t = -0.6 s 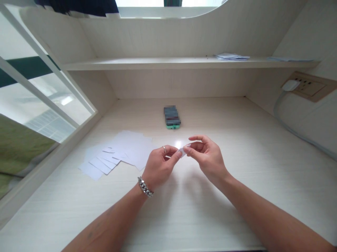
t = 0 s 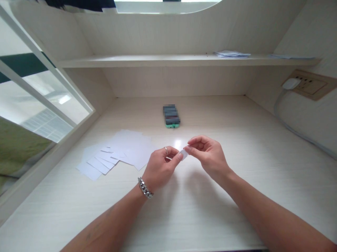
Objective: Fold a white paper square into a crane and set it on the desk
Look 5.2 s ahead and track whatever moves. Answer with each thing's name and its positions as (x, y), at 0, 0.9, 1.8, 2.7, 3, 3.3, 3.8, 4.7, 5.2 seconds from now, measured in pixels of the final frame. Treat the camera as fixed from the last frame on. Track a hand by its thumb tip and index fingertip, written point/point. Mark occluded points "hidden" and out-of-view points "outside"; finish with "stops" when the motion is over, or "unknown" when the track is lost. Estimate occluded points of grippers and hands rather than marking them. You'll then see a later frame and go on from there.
white paper crane: (184, 153) (180, 150) (181, 152) (181, 152) (182, 153) (181, 152) (181, 155) (182, 160) (181, 153)
left hand: (185, 155)/(183, 159) (182, 149)/(180, 152) (182, 150)/(184, 152) (184, 152)/(183, 153) (185, 152)/(183, 155) (184, 150)/(181, 155) (183, 154)/(181, 159) (188, 156)/(187, 162) (185, 151)/(184, 152)
right hand: (185, 149)/(190, 144) (184, 151)/(183, 148) (183, 151)/(182, 150) (184, 152)/(182, 150) (184, 152)/(186, 150) (185, 153)/(184, 148) (187, 157)/(185, 157) (188, 155)/(187, 160) (188, 154)/(182, 158)

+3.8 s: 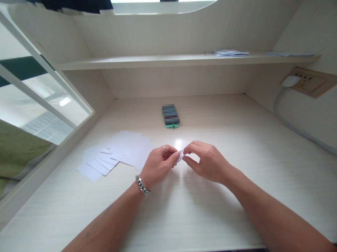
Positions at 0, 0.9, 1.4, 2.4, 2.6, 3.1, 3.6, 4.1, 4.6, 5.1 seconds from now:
white paper crane: (180, 155) (181, 160) (180, 153) (178, 151) (178, 151) (176, 150) (179, 152) (178, 152) (183, 152) (182, 151)
left hand: (182, 153)/(180, 159) (187, 156)/(186, 162) (184, 151)/(183, 152) (180, 149)/(179, 150) (180, 150)/(179, 152) (178, 148)/(177, 152) (180, 150)/(179, 152) (180, 149)/(179, 153) (185, 153)/(179, 146) (185, 154)/(178, 146)
right hand: (186, 157)/(184, 157) (186, 155)/(186, 160) (186, 154)/(181, 158) (184, 152)/(183, 156) (184, 153)/(184, 158) (188, 150)/(186, 154) (183, 152)/(183, 156) (184, 150)/(182, 155) stops

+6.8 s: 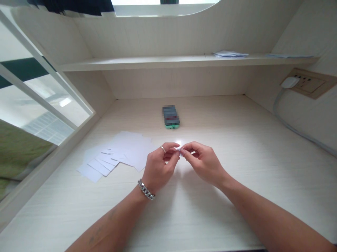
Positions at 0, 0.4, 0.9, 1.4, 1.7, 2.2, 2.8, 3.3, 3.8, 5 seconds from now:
white paper crane: (180, 150) (180, 145) (181, 153) (180, 155) (179, 158) (180, 156) (181, 150) (180, 152) (181, 152) (177, 144)
left hand: (180, 153)/(179, 148) (175, 147)/(170, 144) (178, 155)/(181, 151) (180, 155)/(177, 161) (180, 156)/(178, 167) (182, 151)/(179, 162) (178, 148)/(178, 159) (177, 147)/(178, 159) (180, 148)/(179, 160) (174, 145)/(171, 155)
right hand: (181, 151)/(180, 153) (188, 141)/(188, 145) (184, 153)/(183, 156) (183, 155)/(187, 162) (182, 156)/(186, 164) (181, 151)/(185, 161) (187, 146)/(187, 156) (184, 148)/(188, 158) (184, 149)/(184, 157) (193, 138)/(197, 152)

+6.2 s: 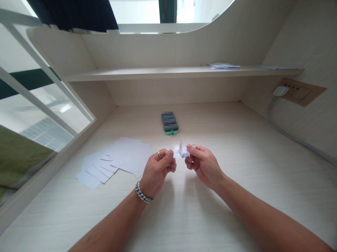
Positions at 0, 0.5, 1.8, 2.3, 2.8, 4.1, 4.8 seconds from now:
white paper crane: (182, 152) (182, 151) (215, 117) (216, 115) (216, 115) (219, 117) (219, 117)
white paper square: (135, 157) (135, 157) (135, 157) (135, 157) (135, 157) (139, 157) (159, 149)
left hand: (173, 151)/(170, 161) (175, 151)/(173, 160) (184, 168)/(182, 177) (183, 168)/(181, 176) (182, 168)/(181, 176) (138, 162)/(130, 157) (154, 150)/(152, 150)
right hand: (188, 144)/(191, 154) (188, 143)/(191, 154) (217, 120)/(216, 122) (218, 118)/(221, 117) (218, 118)/(221, 117) (182, 166)/(179, 167) (183, 157)/(181, 155)

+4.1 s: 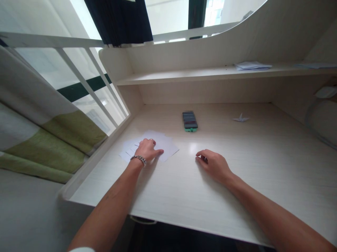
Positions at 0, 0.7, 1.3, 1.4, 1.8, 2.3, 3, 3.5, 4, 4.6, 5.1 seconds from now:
white paper square: (163, 146) (181, 141) (202, 152) (203, 153) (200, 153) (200, 154) (201, 154) (202, 156) (200, 157) (199, 153) (199, 152)
left hand: (162, 150)/(155, 145) (177, 141)/(175, 141) (192, 147)/(188, 146) (194, 152)/(189, 149) (193, 154)/(186, 152) (191, 153)/(185, 152) (186, 158)/(194, 155) (192, 163)/(197, 166) (192, 165)/(197, 166) (193, 153)/(192, 154) (192, 151)/(188, 148)
right hand: (199, 158)/(196, 158) (201, 150)/(199, 149) (212, 148)/(214, 154) (212, 148)/(214, 153) (212, 149)/(209, 148) (212, 151)/(211, 147) (213, 150)/(211, 147) (214, 154)/(212, 150) (212, 166)/(205, 163) (208, 153)/(207, 153) (208, 152)/(210, 148)

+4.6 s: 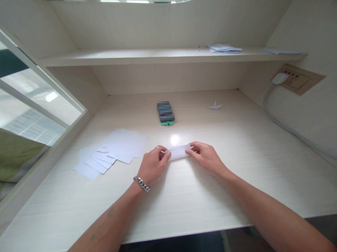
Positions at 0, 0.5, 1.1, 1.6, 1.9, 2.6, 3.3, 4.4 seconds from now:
white paper square: (178, 152) (178, 150) (179, 156) (180, 156) (179, 156) (179, 157) stops
left hand: (171, 153)/(170, 154) (170, 150)/(166, 146) (169, 153)/(165, 152) (171, 154)/(167, 152) (169, 156)/(167, 153) (170, 156)/(164, 154) (173, 158)/(168, 154) (172, 158)/(169, 161)
right hand: (187, 150)/(186, 149) (187, 148)/(189, 143) (190, 153)/(193, 155) (190, 153)/(193, 155) (190, 154)/(192, 155) (190, 154)/(190, 155) (194, 158)/(194, 159) (194, 156)/(191, 158)

